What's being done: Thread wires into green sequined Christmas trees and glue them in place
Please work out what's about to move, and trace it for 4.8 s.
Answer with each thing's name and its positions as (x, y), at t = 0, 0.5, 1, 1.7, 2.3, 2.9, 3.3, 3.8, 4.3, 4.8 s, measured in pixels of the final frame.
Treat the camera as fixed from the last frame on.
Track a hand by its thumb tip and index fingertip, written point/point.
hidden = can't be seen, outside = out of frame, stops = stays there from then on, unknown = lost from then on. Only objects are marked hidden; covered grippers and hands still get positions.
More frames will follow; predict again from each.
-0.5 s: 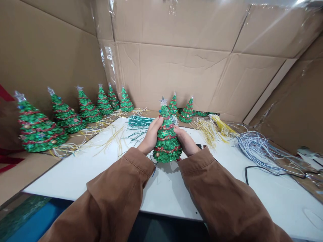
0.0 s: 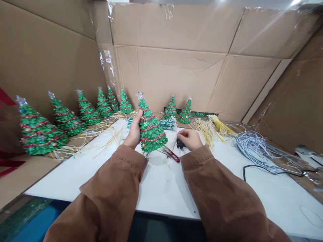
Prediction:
green sequined Christmas tree: (150, 128) (148, 128) (148, 127) (158, 135) (162, 139) stops
white pen-shaped tool: hidden hidden hidden (193, 122) (192, 128) (188, 133) stops
left hand: (142, 109)/(151, 113) (138, 108)/(147, 109) (137, 108)/(147, 109) (153, 116)/(159, 119) (162, 120)/(167, 123) (162, 121)/(166, 125) (162, 122)/(165, 127) stops
right hand: (178, 135)/(177, 137) (168, 145)/(166, 147) (169, 138)/(167, 137) (182, 123)/(184, 115) (172, 132)/(167, 132) (171, 133)/(166, 136) stops

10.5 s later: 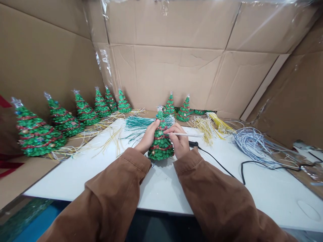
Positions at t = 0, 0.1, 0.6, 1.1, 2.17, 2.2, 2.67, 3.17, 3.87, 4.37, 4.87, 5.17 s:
green sequined Christmas tree: (160, 139) (160, 139) (161, 139) (161, 139) (161, 139) (161, 139) (161, 139) (159, 138) (150, 135) (155, 130) (155, 132) (152, 134)
white pen-shaped tool: (185, 134) (185, 135) (185, 135) (184, 135) (188, 128) (188, 128) (188, 133) (192, 132) hidden hidden hidden hidden
left hand: (160, 120)/(164, 125) (159, 119)/(164, 126) (160, 120)/(163, 126) (161, 121)/(164, 126) (161, 120)/(164, 126) (161, 120)/(164, 126) (161, 120)/(163, 127) (158, 119)/(163, 124) (144, 115)/(156, 115) (147, 113)/(156, 114) (152, 116)/(158, 116) (144, 114)/(153, 115)
right hand: (170, 133)/(164, 135) (170, 133)/(164, 135) (170, 132)/(164, 135) (170, 133)/(164, 136) (172, 129)/(170, 132) (172, 129)/(170, 133) (172, 132)/(170, 136) (179, 127)/(176, 127) (161, 133)/(158, 128) (153, 143)/(166, 125) (149, 151)/(162, 130) (153, 146)/(161, 127)

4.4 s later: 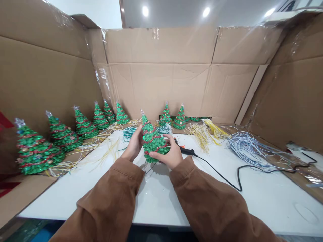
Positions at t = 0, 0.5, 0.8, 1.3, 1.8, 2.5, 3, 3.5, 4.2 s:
green sequined Christmas tree: (152, 141) (152, 143) (149, 145) (153, 144) (154, 143) (153, 146) (153, 147) (153, 148) (155, 149)
left hand: (143, 125)/(152, 125) (147, 128)/(154, 127) (141, 127)/(149, 127) (145, 127)/(152, 126) (145, 127)/(154, 129) (149, 132)/(157, 133) (128, 133)/(127, 132) (118, 136)/(115, 135) (162, 149)/(162, 151)
right hand: (150, 155)/(162, 136) (147, 162)/(159, 141) (150, 157)/(157, 138) (150, 157)/(159, 137) (150, 157)/(161, 138) (147, 166)/(159, 142) (147, 167)/(161, 141) (150, 157)/(161, 141) (165, 150)/(161, 151)

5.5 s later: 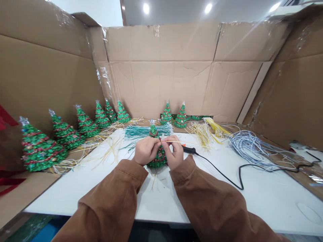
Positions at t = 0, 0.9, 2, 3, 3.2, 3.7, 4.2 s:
thin yellow and white wire: (171, 142) (170, 142) (172, 145) (171, 129) (175, 133) (164, 138) (160, 139)
left hand: (159, 144)/(159, 143) (152, 132)/(156, 132) (151, 130)/(155, 136) (152, 130)/(156, 138) (155, 132)/(158, 139) (151, 130)/(155, 137) (151, 130)/(154, 137)
right hand: (165, 142)/(162, 143) (163, 143)/(161, 144) (159, 144)/(161, 131) (166, 137)/(166, 132) (167, 136)/(165, 137) (165, 139)/(164, 135) (161, 140)/(159, 142)

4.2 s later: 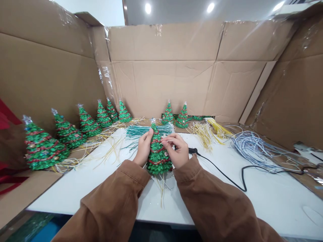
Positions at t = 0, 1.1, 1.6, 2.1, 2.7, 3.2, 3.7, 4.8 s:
green sequined Christmas tree: (158, 151) (149, 147) (154, 149) (150, 145) (149, 147) (159, 155) (160, 156) (158, 154)
thin yellow and white wire: (163, 139) (139, 131) (148, 131) (144, 132) (158, 170) (160, 189) (160, 191) (160, 187)
black hot glue gun: (191, 150) (191, 150) (191, 150) (191, 150) (191, 150) (191, 150) (191, 150) (182, 147)
left hand: (153, 130)/(156, 137) (138, 130)/(146, 137) (143, 134)/(151, 139) (137, 131)/(148, 133) (139, 129)/(148, 135) (153, 131)/(160, 137) (155, 131)/(162, 138) (153, 131)/(157, 138)
right hand: (164, 141)/(161, 142) (155, 159)/(152, 160) (156, 159)/(156, 159) (154, 163)/(158, 168) (161, 159)/(168, 166) (163, 142)/(161, 140) (161, 143)/(160, 144) (184, 153)/(183, 144)

